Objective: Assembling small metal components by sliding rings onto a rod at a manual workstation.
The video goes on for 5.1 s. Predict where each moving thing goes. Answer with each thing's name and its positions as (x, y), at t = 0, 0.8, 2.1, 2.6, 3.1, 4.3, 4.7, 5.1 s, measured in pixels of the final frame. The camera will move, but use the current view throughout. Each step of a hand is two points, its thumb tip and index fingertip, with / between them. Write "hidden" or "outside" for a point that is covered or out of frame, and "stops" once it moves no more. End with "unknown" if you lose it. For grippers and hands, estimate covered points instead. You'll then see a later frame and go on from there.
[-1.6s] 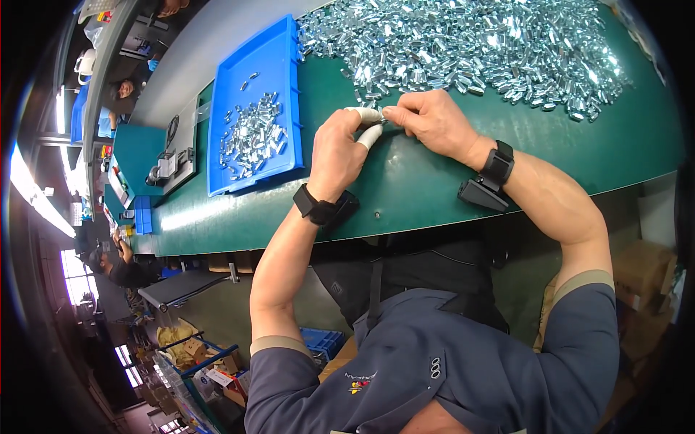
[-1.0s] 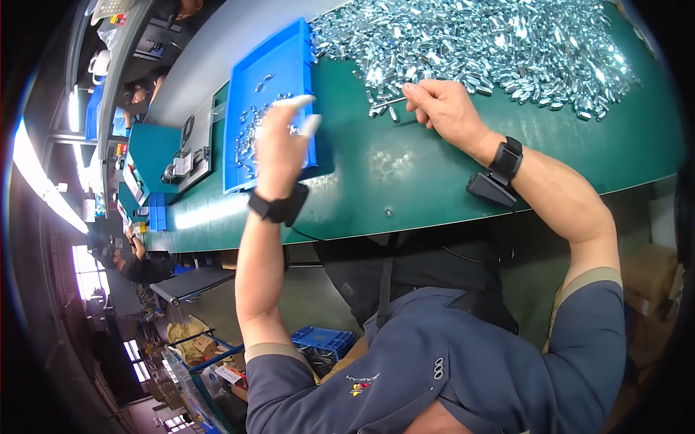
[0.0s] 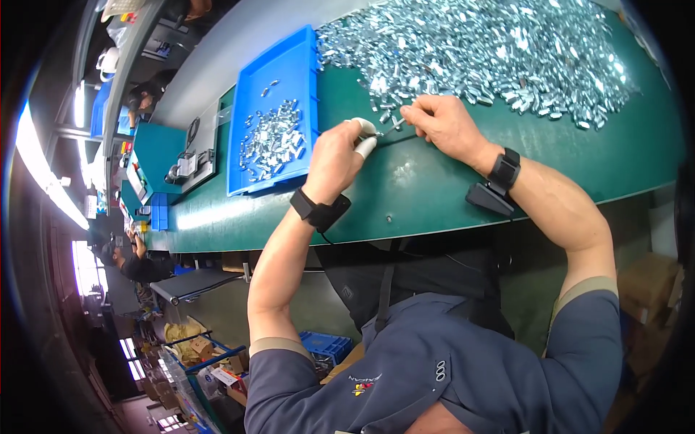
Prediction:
thin metal rod: (395, 126) (408, 123) (411, 121) (403, 124) (399, 120) (389, 113) (393, 115) (393, 122)
small silver metal sleeve: (376, 133) (392, 131) (397, 135) (391, 135) (386, 133) (370, 120) (379, 122) (383, 126)
left hand: (373, 140)/(370, 132) (391, 138)/(384, 133) (397, 139)/(391, 137) (393, 142)/(386, 139) (387, 138)/(379, 136) (368, 128)/(368, 116) (378, 131)/(376, 120) (383, 134)/(380, 123)
right hand: (404, 110)/(414, 125) (416, 110)/(428, 129) (412, 114)/(421, 129) (410, 118)/(412, 123) (406, 111)/(412, 122) (409, 98)/(412, 113) (408, 103)/(413, 116) (403, 112)/(411, 128)

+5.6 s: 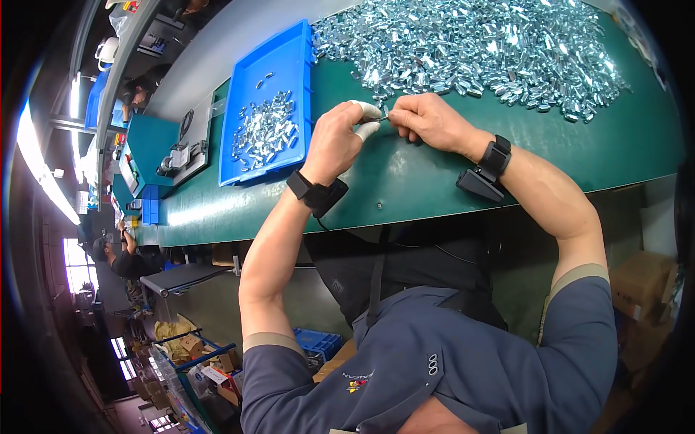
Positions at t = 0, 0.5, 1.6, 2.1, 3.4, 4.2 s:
thin metal rod: (386, 118) (392, 87) hidden (384, 113) (402, 88) (400, 94)
right hand: (391, 112)/(399, 129) (405, 81)/(407, 101) unknown

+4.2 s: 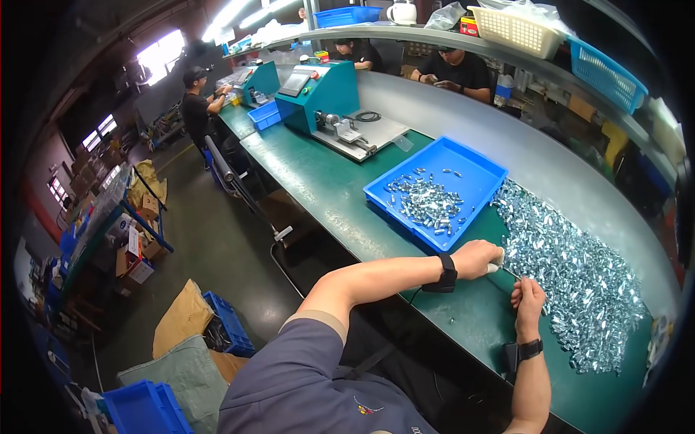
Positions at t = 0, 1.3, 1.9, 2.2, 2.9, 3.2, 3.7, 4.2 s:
thin metal rod: (511, 275) (509, 281) (504, 279) (505, 280) (503, 278) (502, 279) (523, 266) (509, 276)
right hand: (525, 277)/(516, 287) (517, 277)/(503, 295) (510, 280)/(506, 288) (510, 281)/(505, 290) (509, 278)/(506, 285) (516, 282)/(510, 293) (535, 270)/(524, 278) (524, 280)/(516, 290)

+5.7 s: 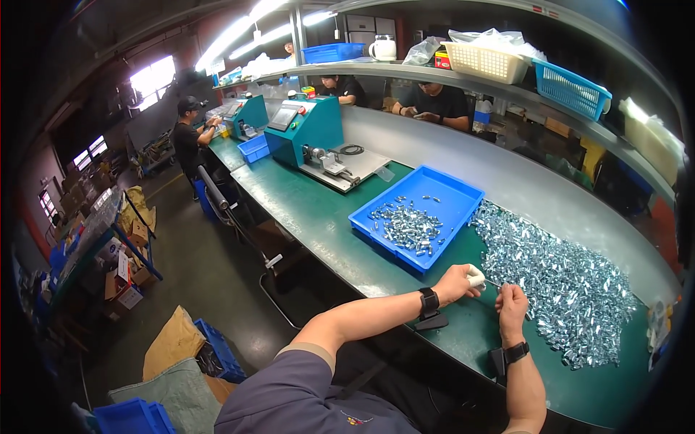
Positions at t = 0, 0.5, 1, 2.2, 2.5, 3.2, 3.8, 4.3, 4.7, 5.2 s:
thin metal rod: (493, 284) (492, 285) (497, 288) (494, 284) (495, 286) (490, 295) (483, 291) (489, 289) (489, 293) (484, 298)
small silver metal sleeve: hidden hidden hidden hidden hidden (469, 281) (469, 282) (476, 284) (480, 290) (479, 297)
left hand: (482, 276)/(481, 278) (479, 272)/(480, 273) (486, 282)/(486, 285) (453, 246)/(456, 233) (478, 276)/(485, 268) (457, 281)/(462, 277) (465, 286)/(471, 281) (476, 279)/(475, 276) (479, 290)/(478, 288) (479, 297)/(479, 296)
right hand: (506, 283)/(500, 293) (509, 284)/(502, 293) (509, 284)/(502, 294) (508, 285)/(500, 297) (509, 284)/(501, 296) (504, 293)/(498, 305) (498, 290)/(492, 301) (503, 289)/(497, 299) (501, 289)/(495, 302) (492, 292)/(487, 311)

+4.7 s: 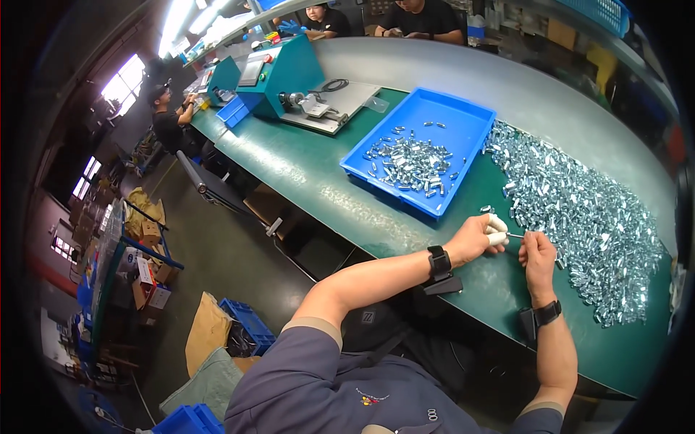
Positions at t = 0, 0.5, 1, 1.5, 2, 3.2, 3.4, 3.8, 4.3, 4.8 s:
thin metal rod: (516, 235) (511, 243) (511, 244) (512, 249) (509, 244) (510, 244) (512, 245) (517, 242) (514, 236) (513, 234)
right hand: (530, 232)/(524, 246) (520, 236)/(515, 257) (518, 242)/(515, 249) (520, 243)/(515, 261) (517, 242)/(514, 250) (517, 244)/(515, 250) (519, 244)/(516, 253) (532, 237)/(525, 248) (534, 234)/(528, 250) (531, 231)/(523, 244)

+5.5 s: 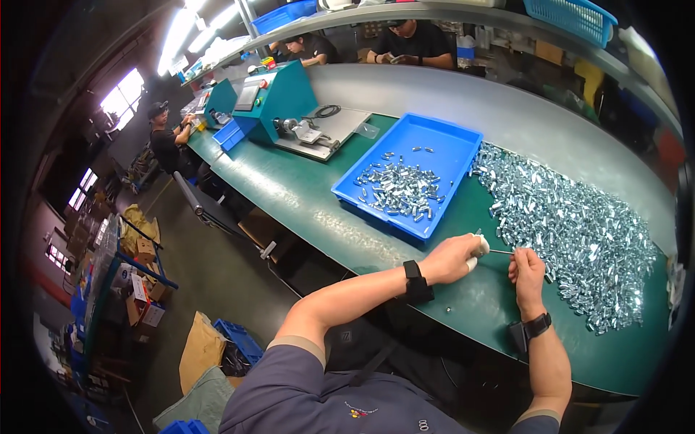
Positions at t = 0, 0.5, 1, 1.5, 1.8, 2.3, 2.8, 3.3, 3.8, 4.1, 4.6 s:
thin metal rod: (501, 252) (504, 252) (498, 254) (497, 255) (496, 257) (493, 264) (496, 246) (497, 251) (503, 255) (506, 260) (509, 265)
small silver metal sleeve: hidden hidden hidden hidden hidden hidden (479, 229) (474, 234) (492, 250) stops
left hand: (472, 256)/(480, 246) (478, 260)/(486, 251) (478, 260)/(485, 251) (484, 256)/(487, 250) (483, 258)/(484, 256) (483, 263)/(484, 258) (457, 212)/(462, 199) (473, 242)/(469, 231) (492, 249)/(489, 248) (494, 255)/(492, 254) (495, 254)/(493, 256)
right hand: (519, 248)/(513, 260) (520, 248)/(513, 260) (517, 248)/(512, 260) (511, 253)/(505, 258) (507, 255)/(502, 260) (504, 258)/(499, 276) (515, 243)/(506, 261) (513, 249)/(505, 264) (515, 254)/(508, 268) (520, 260)/(513, 272) (523, 263)/(518, 277)

